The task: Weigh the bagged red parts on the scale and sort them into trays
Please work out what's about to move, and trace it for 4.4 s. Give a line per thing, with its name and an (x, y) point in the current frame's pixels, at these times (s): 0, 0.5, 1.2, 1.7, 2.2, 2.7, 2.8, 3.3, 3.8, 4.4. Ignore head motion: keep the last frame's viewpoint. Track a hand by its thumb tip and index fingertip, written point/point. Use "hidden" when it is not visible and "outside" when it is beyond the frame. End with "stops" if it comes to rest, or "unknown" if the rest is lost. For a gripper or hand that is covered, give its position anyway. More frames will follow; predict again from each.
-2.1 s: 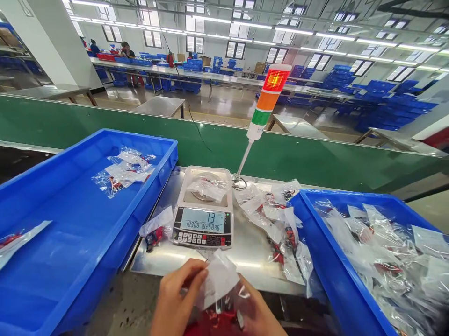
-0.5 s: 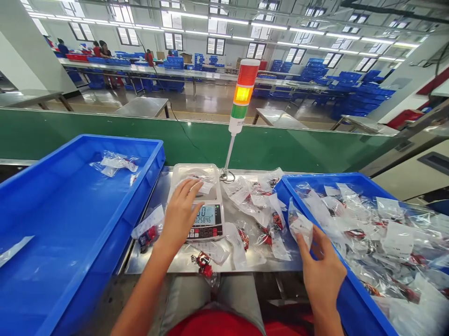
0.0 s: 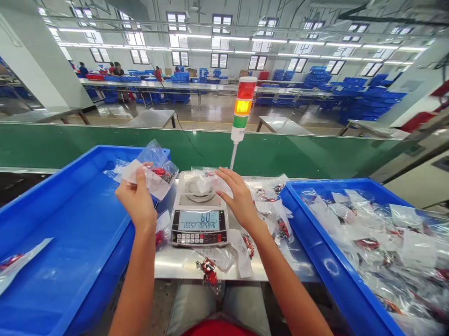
clear bag of red parts: (149, 172) (215, 276) (246, 237) (246, 237) (246, 237) (246, 237) (246, 237) (246, 237) hidden hidden
clear bag of red parts: (207, 183) (201, 186) (201, 186) (206, 185) (180, 183) (203, 248) (222, 262) (273, 238) (259, 238) (236, 180)
clear bag of red parts: hidden hidden hidden (282, 224) (265, 194) (199, 189) (199, 189) (199, 189) (202, 190) (114, 178)
left hand: (141, 165)/(148, 162) (205, 253)/(206, 256) (189, 213)/(192, 211) (196, 184)/(204, 178) (173, 183)/(175, 182) (181, 249)/(190, 243) (202, 264)/(214, 258) (186, 249)/(195, 244) (196, 198)/(203, 188) (102, 175)/(94, 170)
right hand: (220, 185)/(214, 171) (226, 268)/(220, 268) (255, 238)/(255, 228) (287, 235)/(290, 229) (275, 198)/(277, 190) (235, 219)/(213, 219) (232, 249)/(218, 238) (275, 238)/(281, 227) (266, 244)/(268, 234) (251, 183)/(244, 178)

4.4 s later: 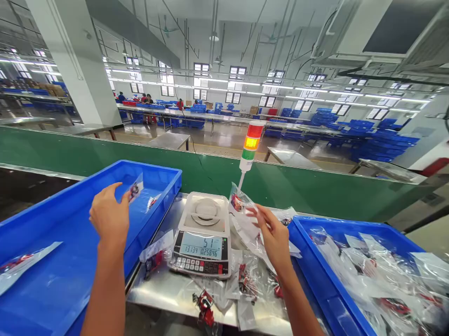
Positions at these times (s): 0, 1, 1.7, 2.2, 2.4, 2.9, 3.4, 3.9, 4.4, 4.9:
clear bag of red parts: (242, 207) (207, 211) (206, 208) (173, 193) (180, 203) (261, 273) (255, 267) (255, 267) hidden hidden
clear bag of red parts: (133, 191) (96, 229) stops
clear bag of red parts: hidden (249, 280) (266, 281) (207, 210) (207, 210) (207, 210) (207, 210) (207, 210) (141, 194) (228, 289)
clear bag of red parts: hidden hidden hidden hidden hidden (270, 239) (270, 239) (273, 226) (205, 210) (205, 210)
left hand: (127, 188)/(121, 182) (190, 269)/(196, 266) (216, 223)/(223, 214) (154, 185)/(157, 186) (169, 198)/(171, 200) (188, 251)/(191, 253) (189, 244)/(189, 246) (217, 215)/(219, 208) (128, 195)/(130, 193) (218, 269)/(223, 275)
right hand: (256, 212)/(250, 206) (257, 296)/(250, 276) (282, 276)/(278, 270) (228, 207)/(227, 199) (227, 223)/(225, 215) (266, 264)/(265, 260) (275, 253)/(270, 237) (289, 226)/(281, 228) (234, 207)/(227, 203) (237, 288)/(228, 280)

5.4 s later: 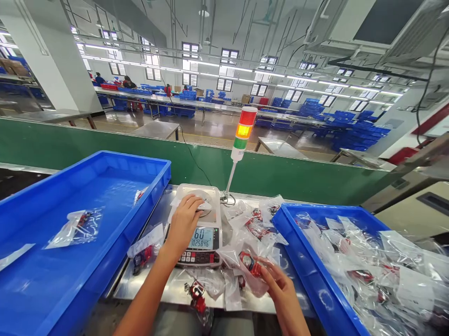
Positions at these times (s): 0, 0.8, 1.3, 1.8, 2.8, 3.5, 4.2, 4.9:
clear bag of red parts: (246, 259) (236, 251) (199, 202) (197, 202) (197, 202) (197, 202) (197, 202) (167, 176)
clear bag of red parts: (199, 203) (91, 221) (92, 240) stops
clear bag of red parts: hidden hidden hidden hidden hidden (242, 238) (248, 237) (218, 188)
left hand: (198, 209)/(206, 202) (132, 172)/(121, 159) (168, 224)/(169, 217) (168, 213)/(172, 206) (173, 195)/(178, 189) (158, 224)/(162, 217) (178, 218)/(183, 212) (156, 169)/(157, 170)
right hand: (260, 265)/(251, 258) (249, 250)/(241, 244) (209, 206)/(206, 195) (236, 214)/(231, 207) (224, 207)/(221, 195) (246, 227)/(242, 220) (248, 238)/(247, 231) (226, 198)/(230, 189)

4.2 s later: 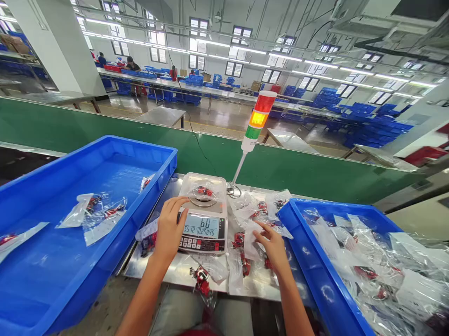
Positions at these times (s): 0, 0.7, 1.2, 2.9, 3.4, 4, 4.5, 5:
clear bag of red parts: (202, 280) (202, 280) (202, 280) (202, 280) (202, 280) (218, 289) (214, 286) (214, 286)
clear bag of red parts: (203, 191) (175, 164) (227, 224) (240, 263) (240, 263) hidden hidden hidden
clear bag of red parts: (254, 229) (228, 178) (205, 192) (200, 171) (154, 197) (237, 260) (237, 265) (237, 265)
clear bag of red parts: hidden hidden hidden (259, 196) (203, 195) (203, 195) (203, 195) (207, 192)
clear bag of red parts: hidden hidden hidden hidden hidden hidden (272, 230) (285, 231)
left hand: (186, 207)/(190, 201) (164, 156)/(165, 157) (218, 205)/(212, 207) (190, 171)/(192, 171) (138, 199)/(138, 197) (217, 274)/(214, 266) (200, 265)/(202, 265) (207, 201)/(216, 193)
right hand: (254, 229)/(252, 223) (236, 189)/(240, 181) (229, 232)/(225, 217) (275, 203)/(273, 197) (252, 201)/(248, 196) (250, 257)/(249, 245) (273, 237)/(272, 222) (293, 229)/(290, 220)

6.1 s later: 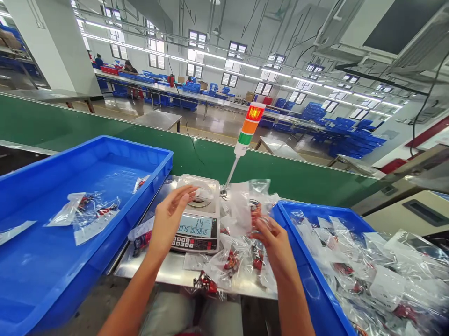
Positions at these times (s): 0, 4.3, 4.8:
clear bag of red parts: (249, 209) (261, 260) (261, 260)

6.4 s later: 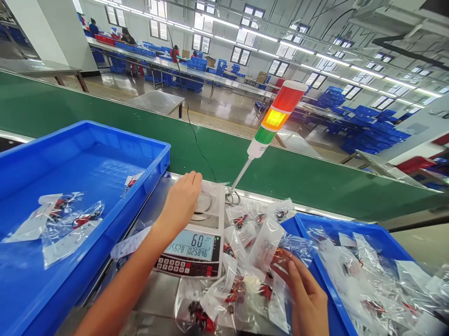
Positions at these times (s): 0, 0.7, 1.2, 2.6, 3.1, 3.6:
clear bag of red parts: (196, 199) (215, 177) (211, 201) (211, 204) (204, 202) (208, 206)
left hand: (189, 190)/(200, 190) (208, 176)/(210, 180) (213, 199)/(211, 198) (205, 205)/(207, 207) (208, 195)/(204, 186) (212, 211)/(211, 207)
right hand: (287, 258)/(280, 252) (289, 265)/(281, 257) (287, 264)/(280, 258) (285, 263)/(277, 257) (286, 265)/(279, 259) (283, 267)/(277, 260)

